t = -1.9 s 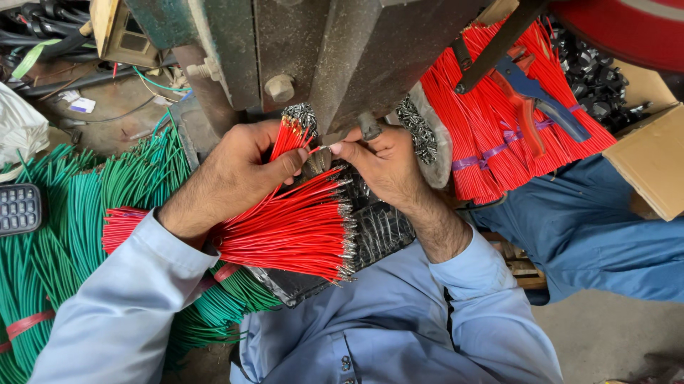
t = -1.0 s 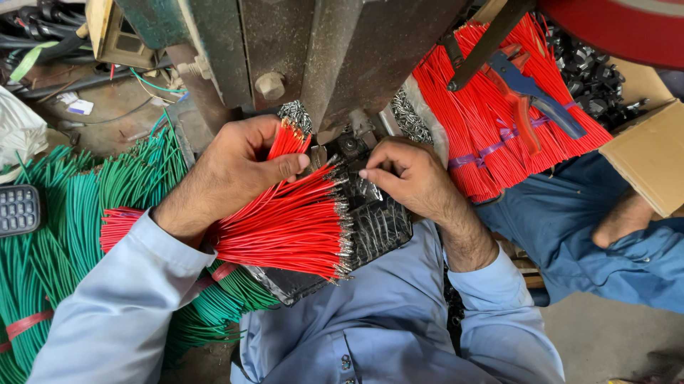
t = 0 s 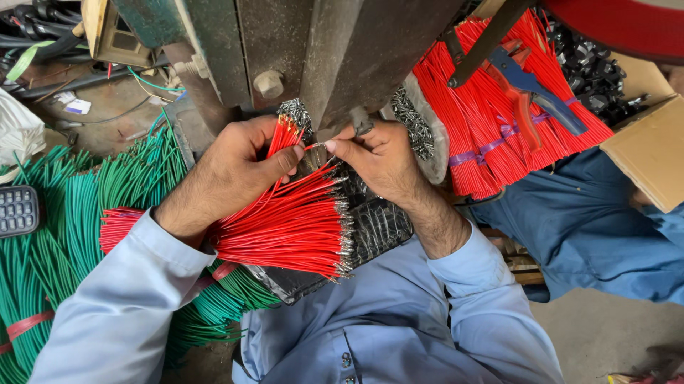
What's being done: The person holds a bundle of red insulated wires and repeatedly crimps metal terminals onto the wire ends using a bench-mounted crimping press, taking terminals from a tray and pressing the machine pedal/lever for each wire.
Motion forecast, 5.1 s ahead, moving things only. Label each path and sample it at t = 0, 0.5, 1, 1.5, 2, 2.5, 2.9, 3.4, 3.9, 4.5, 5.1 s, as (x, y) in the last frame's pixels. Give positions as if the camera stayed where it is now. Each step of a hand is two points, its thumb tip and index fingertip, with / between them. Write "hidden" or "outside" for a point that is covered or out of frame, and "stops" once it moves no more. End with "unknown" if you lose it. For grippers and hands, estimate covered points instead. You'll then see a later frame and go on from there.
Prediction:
bundle of red wires: (278, 223) (277, 222) (278, 223) (278, 222) (277, 224) (282, 231) (287, 235) (278, 227) stops
left hand: (300, 151)/(298, 156) (303, 158)/(303, 156) (302, 157)/(300, 159) (301, 156)/(300, 154) (298, 156)/(297, 155) (312, 179)/(303, 165) (308, 193)/(307, 174) (306, 160)/(302, 152) (306, 164)/(301, 158) (302, 153)/(296, 156) (301, 153)/(296, 155)
right hand: (333, 147)/(335, 145) (370, 177)/(371, 171) (344, 146)/(342, 136) (335, 145)/(336, 145) (333, 144)/(336, 143) (337, 177)/(337, 169) (340, 195)/(338, 188) (383, 181)/(377, 169) (380, 164)/(370, 152) (335, 143)/(335, 143) (335, 153)/(333, 147)

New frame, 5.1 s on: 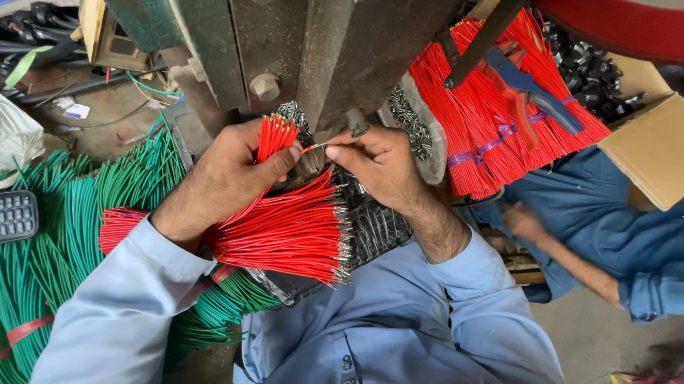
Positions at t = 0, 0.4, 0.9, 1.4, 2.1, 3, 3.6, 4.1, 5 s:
left hand: (300, 154)/(295, 157) (301, 157)/(298, 159) (305, 160)/(300, 156) (299, 154)/(296, 155) (305, 162)/(303, 161) (303, 155)/(299, 158) (306, 165)/(302, 161) (307, 169)/(308, 161) (300, 156)/(299, 151)
right hand: (334, 155)/(331, 149) (356, 185)/(355, 174) (364, 148)/(355, 140) (331, 147)/(334, 147) (367, 189)/(368, 176) (334, 147)/(335, 148) (350, 164)/(344, 156) (365, 168)/(367, 154) (332, 146)/(334, 148)

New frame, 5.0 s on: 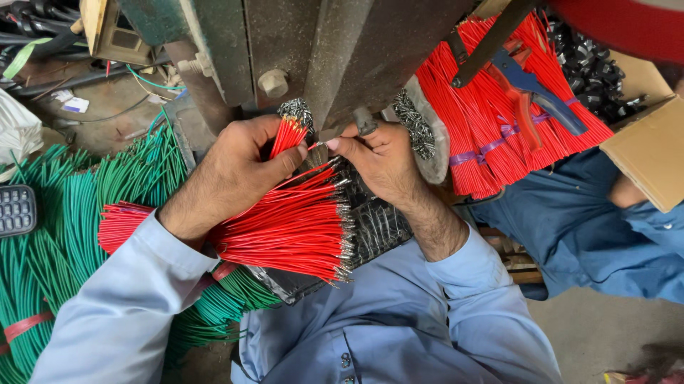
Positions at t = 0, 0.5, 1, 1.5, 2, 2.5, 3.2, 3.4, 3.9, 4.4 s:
right hand: (334, 144)/(336, 146) (351, 161)/(345, 153) (385, 196)/(385, 182) (359, 147)/(354, 137) (333, 144)/(337, 146) (339, 154)/(335, 148) (373, 161)/(374, 153) (371, 151)/(368, 143) (336, 142)/(337, 143) (332, 143)/(330, 139)

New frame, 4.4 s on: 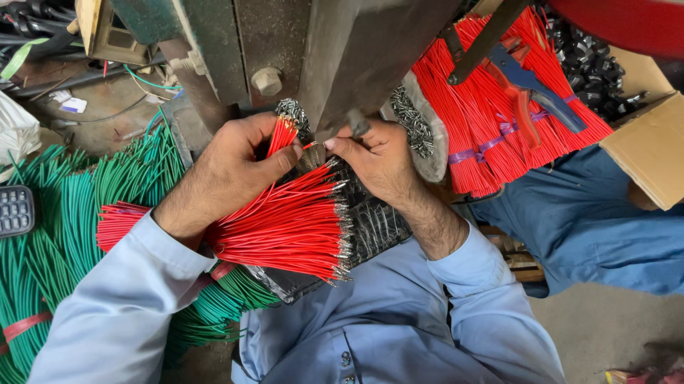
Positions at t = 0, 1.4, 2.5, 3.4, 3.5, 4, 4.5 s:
left hand: (298, 151)/(296, 150) (301, 157)/(297, 158) (302, 151)/(299, 155) (309, 166)/(306, 160) (307, 160)/(305, 159) (305, 152)/(298, 149) (301, 148)/(299, 153)
right hand: (330, 142)/(329, 138) (376, 186)/(375, 181) (334, 141)/(335, 144) (357, 164)/(353, 155) (368, 176)/(365, 165) (364, 141)/(357, 136) (333, 143)/(335, 145)

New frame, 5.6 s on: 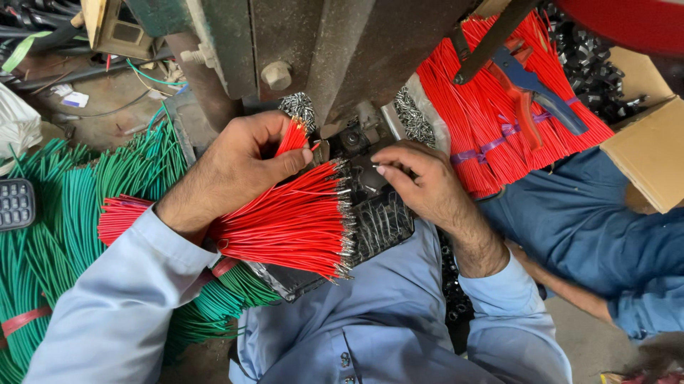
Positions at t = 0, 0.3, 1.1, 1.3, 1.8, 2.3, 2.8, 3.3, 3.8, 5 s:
right hand: (382, 170)/(379, 161) (371, 142)/(367, 136) (337, 143)/(341, 142) (337, 149)/(335, 141) (371, 185)/(372, 178) (355, 139)/(350, 136) (335, 145)/(334, 144) (361, 152)/(355, 145) (416, 131)/(409, 123) (371, 153)/(367, 145)

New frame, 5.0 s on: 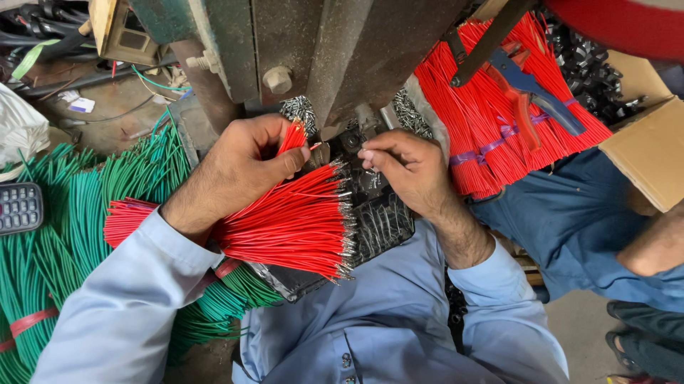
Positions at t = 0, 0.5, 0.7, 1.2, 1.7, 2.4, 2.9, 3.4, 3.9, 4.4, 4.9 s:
right hand: (371, 155)/(368, 147) (338, 142)/(339, 141) (336, 143)/(337, 143) (335, 146)/(332, 141) (375, 171)/(374, 164) (346, 144)/(342, 139) (335, 144)/(336, 145) (346, 159)/(342, 151) (371, 165)/(372, 157) (352, 142)/(349, 132) (336, 144)/(340, 146)

